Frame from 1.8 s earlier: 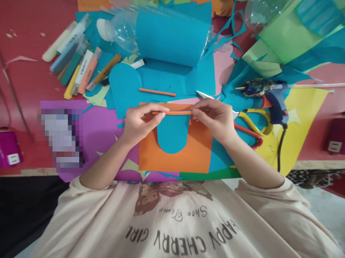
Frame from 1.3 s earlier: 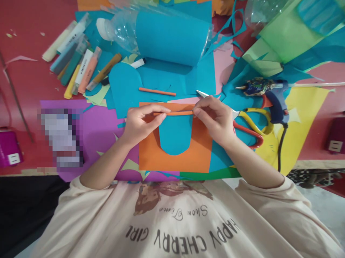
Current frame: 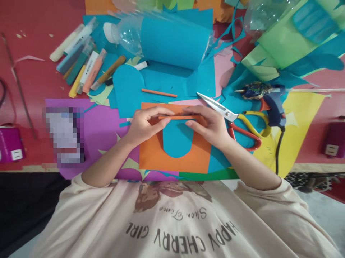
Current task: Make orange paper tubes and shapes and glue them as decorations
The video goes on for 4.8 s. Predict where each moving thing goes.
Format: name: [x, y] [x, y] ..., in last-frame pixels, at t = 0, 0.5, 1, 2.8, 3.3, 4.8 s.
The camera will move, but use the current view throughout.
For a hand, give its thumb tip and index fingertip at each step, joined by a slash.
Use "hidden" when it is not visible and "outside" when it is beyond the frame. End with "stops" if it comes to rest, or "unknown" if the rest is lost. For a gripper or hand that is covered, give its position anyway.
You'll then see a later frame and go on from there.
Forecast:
blue U-shaped paper cutout with orange tube attached: [178, 137] [178, 139] [179, 136] [159, 107] stops
blue U-shaped paper cutout: [128, 89] [128, 89] [128, 89] [182, 114] [172, 125] [174, 128]
left hand: [170, 119]/[174, 116] [176, 122]/[175, 120] [137, 87]/[118, 74] [174, 140]/[179, 128] [173, 115]/[180, 111] [179, 122]/[184, 116]
right hand: [184, 123]/[179, 112] [183, 121]/[183, 122] [196, 108]/[188, 105] [197, 111]/[202, 121] [217, 111]/[218, 115] unknown

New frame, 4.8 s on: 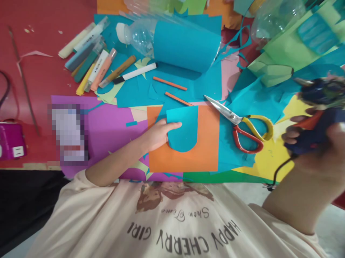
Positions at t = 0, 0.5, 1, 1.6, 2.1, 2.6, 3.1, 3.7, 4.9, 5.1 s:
dark blue hot glue gun: hidden [216, 125] [216, 126] [211, 127] [210, 127] [212, 127] [215, 127] [220, 126] [228, 126] [230, 125]

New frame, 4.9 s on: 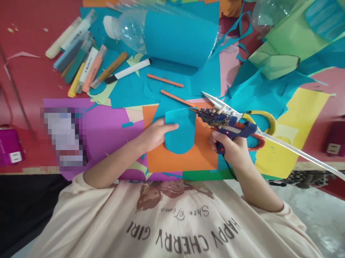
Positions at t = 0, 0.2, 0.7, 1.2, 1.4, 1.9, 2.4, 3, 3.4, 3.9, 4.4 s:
dark blue hot glue gun: [226, 125] [228, 125] [233, 125] [236, 125] [235, 125] [242, 123] [277, 102] [279, 98] stops
left hand: [185, 124]/[188, 116] [186, 124]/[188, 114] [186, 124]/[187, 114] [186, 124]/[188, 113] [186, 124]/[189, 113] [185, 126]/[189, 114] [186, 128]/[188, 120] [184, 125]/[188, 118] [183, 123]/[187, 115] [158, 91]/[161, 77] [150, 92]/[153, 90]
right hand: [210, 133]/[216, 142] [211, 133]/[217, 142] [214, 133]/[221, 143] [216, 133]/[223, 143] [216, 133]/[223, 142] [230, 131]/[227, 126] [268, 108]/[278, 102] [281, 102]/[280, 110] [185, 124]/[184, 125] [188, 122]/[187, 129] [188, 123]/[187, 129]

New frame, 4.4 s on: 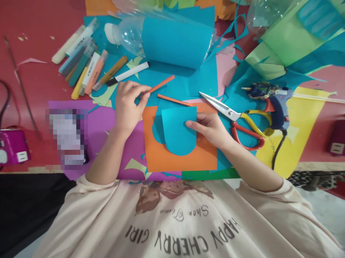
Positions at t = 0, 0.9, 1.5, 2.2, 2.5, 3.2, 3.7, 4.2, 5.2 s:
blue U-shaped paper cutout: [180, 130] [181, 132] [181, 132] [176, 137] [177, 139] stops
orange paper tube: [159, 86] [179, 111] [178, 110] [177, 118] [179, 121] [180, 121] [178, 124] stops
left hand: [149, 94]/[152, 91] [166, 115]/[166, 112] [168, 114]/[167, 111] [174, 123]/[174, 98] [174, 124]/[178, 103] [174, 124]/[178, 106] [178, 127]/[178, 124] [178, 129]/[180, 118] [180, 128]/[182, 123]
right hand: [185, 123]/[185, 129] [185, 121]/[188, 132] [186, 122]/[183, 129] [186, 125]/[190, 118] [185, 125]/[188, 122] [186, 123]/[187, 122] [183, 127]/[184, 124] [182, 128]/[183, 126] [184, 127]/[185, 125]

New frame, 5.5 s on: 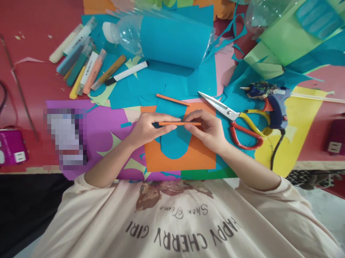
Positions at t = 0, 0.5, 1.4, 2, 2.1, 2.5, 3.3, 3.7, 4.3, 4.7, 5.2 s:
blue U-shaped paper cutout: [176, 141] [177, 141] [176, 142] [174, 134] [174, 133] [172, 132] [175, 135] stops
orange paper tube: [180, 124] [181, 123] [178, 124] [176, 115] [176, 114] [174, 112] [177, 115] [176, 115] [178, 119] [177, 118] [175, 117]
left hand: [179, 128]/[180, 123] [178, 126]/[178, 122] [178, 130]/[178, 108] [174, 121]/[172, 103] [173, 119]/[173, 108] [169, 115]/[170, 110] [174, 119]/[175, 112] [173, 118]/[175, 113] [175, 124]/[177, 112] [175, 121]/[178, 115] [175, 118]/[177, 115]
right hand: [184, 125]/[185, 124] [185, 125]/[185, 124] [182, 126]/[182, 125] [184, 117]/[184, 114] [184, 116]/[184, 113] [183, 118]/[182, 113] [186, 119]/[185, 115] [186, 119]/[183, 114] [184, 122]/[183, 119] [184, 121]/[181, 116] [185, 121]/[180, 117]

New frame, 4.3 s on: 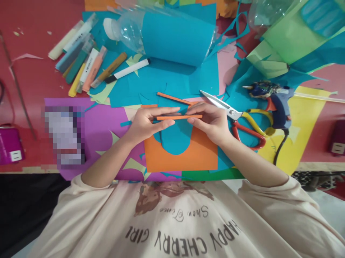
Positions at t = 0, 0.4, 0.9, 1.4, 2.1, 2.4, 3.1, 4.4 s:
left hand: [177, 123]/[179, 110] [176, 119]/[179, 113] [176, 116]/[178, 113] [175, 114]/[177, 111] [174, 117]/[178, 113] [174, 117]/[178, 112] [177, 122]/[182, 115] [137, 93]/[154, 114]
right hand: [186, 120]/[184, 117] [186, 119]/[183, 115] [187, 119]/[182, 115] [199, 118]/[184, 117] [241, 82]/[226, 94] [249, 84]/[219, 101] [184, 121]/[183, 120] [183, 120]/[183, 119]

